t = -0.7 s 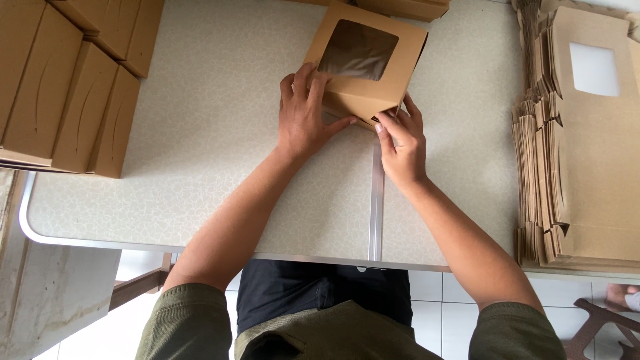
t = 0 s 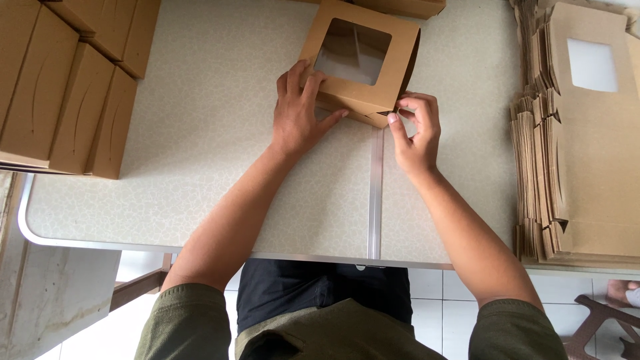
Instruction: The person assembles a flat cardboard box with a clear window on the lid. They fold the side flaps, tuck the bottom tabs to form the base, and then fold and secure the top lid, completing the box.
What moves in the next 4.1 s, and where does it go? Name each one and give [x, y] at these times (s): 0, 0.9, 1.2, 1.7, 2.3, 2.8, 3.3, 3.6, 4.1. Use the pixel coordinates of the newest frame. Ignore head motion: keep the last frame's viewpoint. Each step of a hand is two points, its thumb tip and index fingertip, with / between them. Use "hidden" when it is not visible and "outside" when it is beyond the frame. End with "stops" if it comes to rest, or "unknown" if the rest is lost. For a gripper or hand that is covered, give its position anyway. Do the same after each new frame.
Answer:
brown cardboard box with clear window: [359, 60] [349, 60] [334, 65] [304, 86] [316, 112] [342, 103] [376, 83] [385, 88] [369, 94]
left hand: [349, 114]/[325, 80] [337, 98]/[316, 84] [285, 78]/[272, 56] [254, 74]/[250, 52] [274, 82]/[288, 47] [296, 95]/[282, 32] [323, 94]/[311, 56] [331, 105]/[317, 55] [319, 108]/[305, 47]
right hand: [394, 114]/[397, 106] [377, 122]/[373, 111] [395, 110]/[423, 72] [349, 166]/[357, 140] [354, 168]/[365, 145] [388, 135]/[397, 107] [413, 113]/[429, 80] [419, 124]/[448, 80] [411, 128]/[433, 75]

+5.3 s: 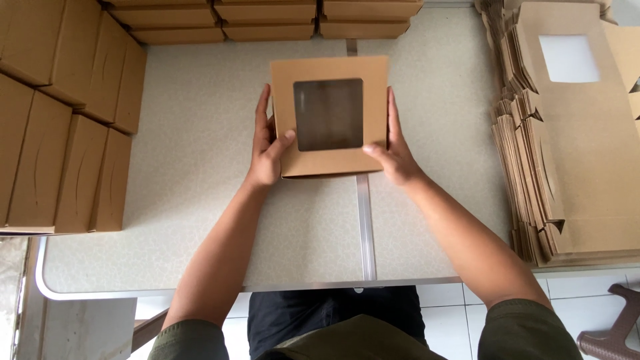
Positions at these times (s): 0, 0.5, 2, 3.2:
brown cardboard box with clear window: [329, 116] [327, 111] [302, 100] [172, 78]
left hand: [292, 135]/[266, 88] [284, 121]/[263, 84] [273, 118]/[277, 114] [232, 119]/[242, 114]
right hand: [363, 148]/[388, 89] [345, 174]/[348, 130] [336, 150]/[333, 121] [228, 118]/[213, 91]

